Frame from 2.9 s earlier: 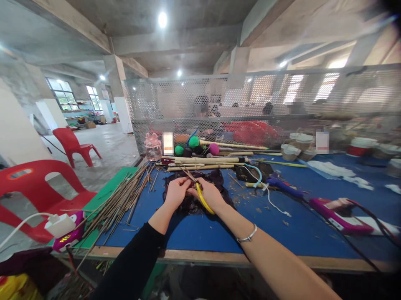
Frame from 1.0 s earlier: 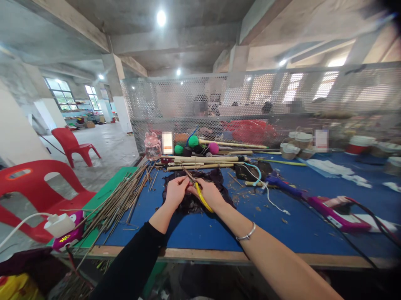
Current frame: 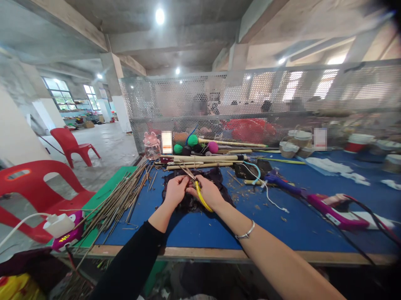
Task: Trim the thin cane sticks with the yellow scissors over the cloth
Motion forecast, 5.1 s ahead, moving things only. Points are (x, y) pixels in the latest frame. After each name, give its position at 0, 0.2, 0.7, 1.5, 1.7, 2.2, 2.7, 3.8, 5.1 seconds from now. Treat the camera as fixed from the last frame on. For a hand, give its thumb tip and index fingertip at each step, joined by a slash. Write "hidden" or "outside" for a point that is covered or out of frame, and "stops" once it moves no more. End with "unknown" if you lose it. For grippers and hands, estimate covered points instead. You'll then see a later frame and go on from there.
yellow-handled scissors: (197, 184) (196, 184) (196, 185) (196, 185) (195, 185) (195, 186) (204, 180) (206, 178) (202, 178)
thin cane stick: hidden hidden hidden hidden hidden hidden hidden (154, 164) (188, 171)
left hand: (190, 178)/(193, 179) (189, 177)/(191, 178) (188, 177)/(191, 178) (185, 173)/(189, 179) (187, 175)/(189, 180) (185, 174)/(187, 179) (181, 179)/(179, 178) (160, 170)/(160, 171) (192, 174)/(193, 171)
right hand: (188, 191)/(194, 182) (189, 190)/(193, 182) (188, 192)/(192, 180) (188, 193)/(191, 182) (187, 193)/(190, 181) (188, 191)/(190, 185) (197, 182)/(199, 178) (199, 179)/(201, 175) (196, 188)/(194, 181)

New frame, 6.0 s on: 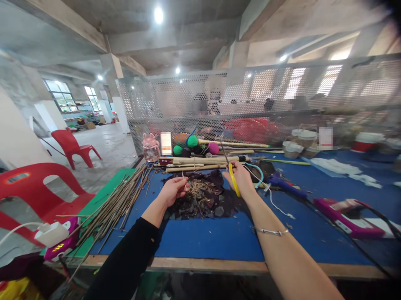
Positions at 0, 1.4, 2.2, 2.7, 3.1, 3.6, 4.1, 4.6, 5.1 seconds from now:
thin cane stick: (184, 178) (193, 184) stops
left hand: (188, 179)/(189, 179) (195, 186)/(198, 188) (193, 185)/(197, 189) (193, 184)/(195, 185) (194, 185)/(196, 186) (191, 184)/(194, 187) (193, 184)/(196, 190) (194, 185)/(196, 184) (193, 184)/(196, 182)

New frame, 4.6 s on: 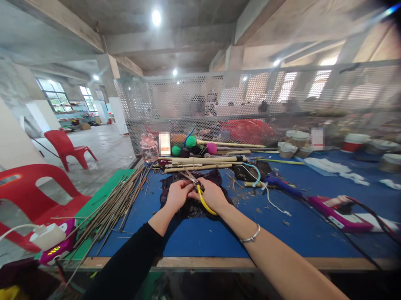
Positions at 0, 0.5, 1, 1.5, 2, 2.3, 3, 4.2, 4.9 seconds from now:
left hand: (194, 185)/(195, 184) (193, 184)/(196, 182) (192, 183)/(194, 182) (192, 185)/(194, 182) (192, 182)/(194, 183) (194, 183)/(196, 184) (193, 182)/(193, 180) stops

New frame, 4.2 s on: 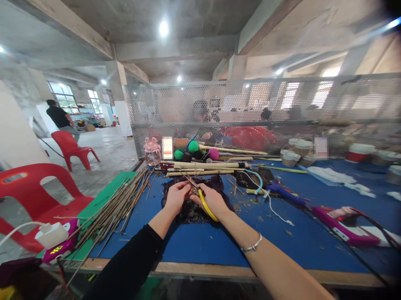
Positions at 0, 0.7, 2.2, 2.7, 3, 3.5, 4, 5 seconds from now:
yellow-handled scissors: (200, 193) (199, 193) (199, 193) (199, 193) (198, 193) (198, 194) (203, 191) (212, 182)
thin brown cane stick: hidden hidden hidden hidden hidden hidden (147, 174) (181, 173)
left hand: (192, 185)/(192, 182) (192, 184)/(192, 185) (190, 185)/(191, 185) (188, 183)/(191, 185) (189, 184)/(191, 186) (188, 184)/(190, 188) (147, 181)/(144, 178) (182, 183)/(185, 176)
right hand: (193, 197)/(196, 190) (192, 197)/(197, 191) (191, 200)/(196, 189) (192, 196)/(195, 191) (190, 201)/(195, 190) (191, 199)/(196, 192) (195, 194)/(200, 187) (204, 183)/(205, 181)

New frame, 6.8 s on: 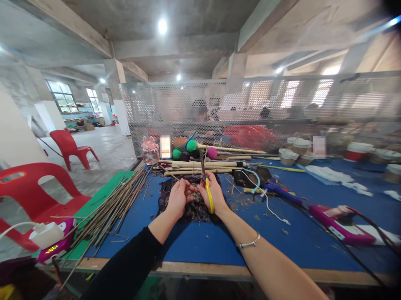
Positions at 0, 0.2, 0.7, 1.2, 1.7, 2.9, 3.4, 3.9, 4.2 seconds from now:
yellow-handled scissors: (206, 182) (213, 179) (223, 177) (204, 184) (196, 189) stops
thin brown cane stick: (179, 181) (178, 179) (190, 182) (166, 179) hidden (165, 189) stops
long thin cane stick: hidden hidden hidden (196, 180) (189, 188) (201, 221) (201, 220) stops
left hand: (186, 179)/(190, 184) (191, 179)/(194, 184) (191, 181)/(194, 188) (171, 175)/(170, 173) (181, 174)/(183, 173) (202, 193)/(202, 196) (201, 193)/(202, 197) (199, 191)/(197, 195) (200, 191)/(198, 194)
right hand: (199, 186)/(203, 174) (204, 181)/(210, 173) (210, 176)/(217, 171) (195, 193)/(198, 177) (190, 202)/(189, 184) (195, 189)/(193, 188) (194, 190)/(195, 193) (192, 194)/(193, 191) (193, 193)/(192, 190)

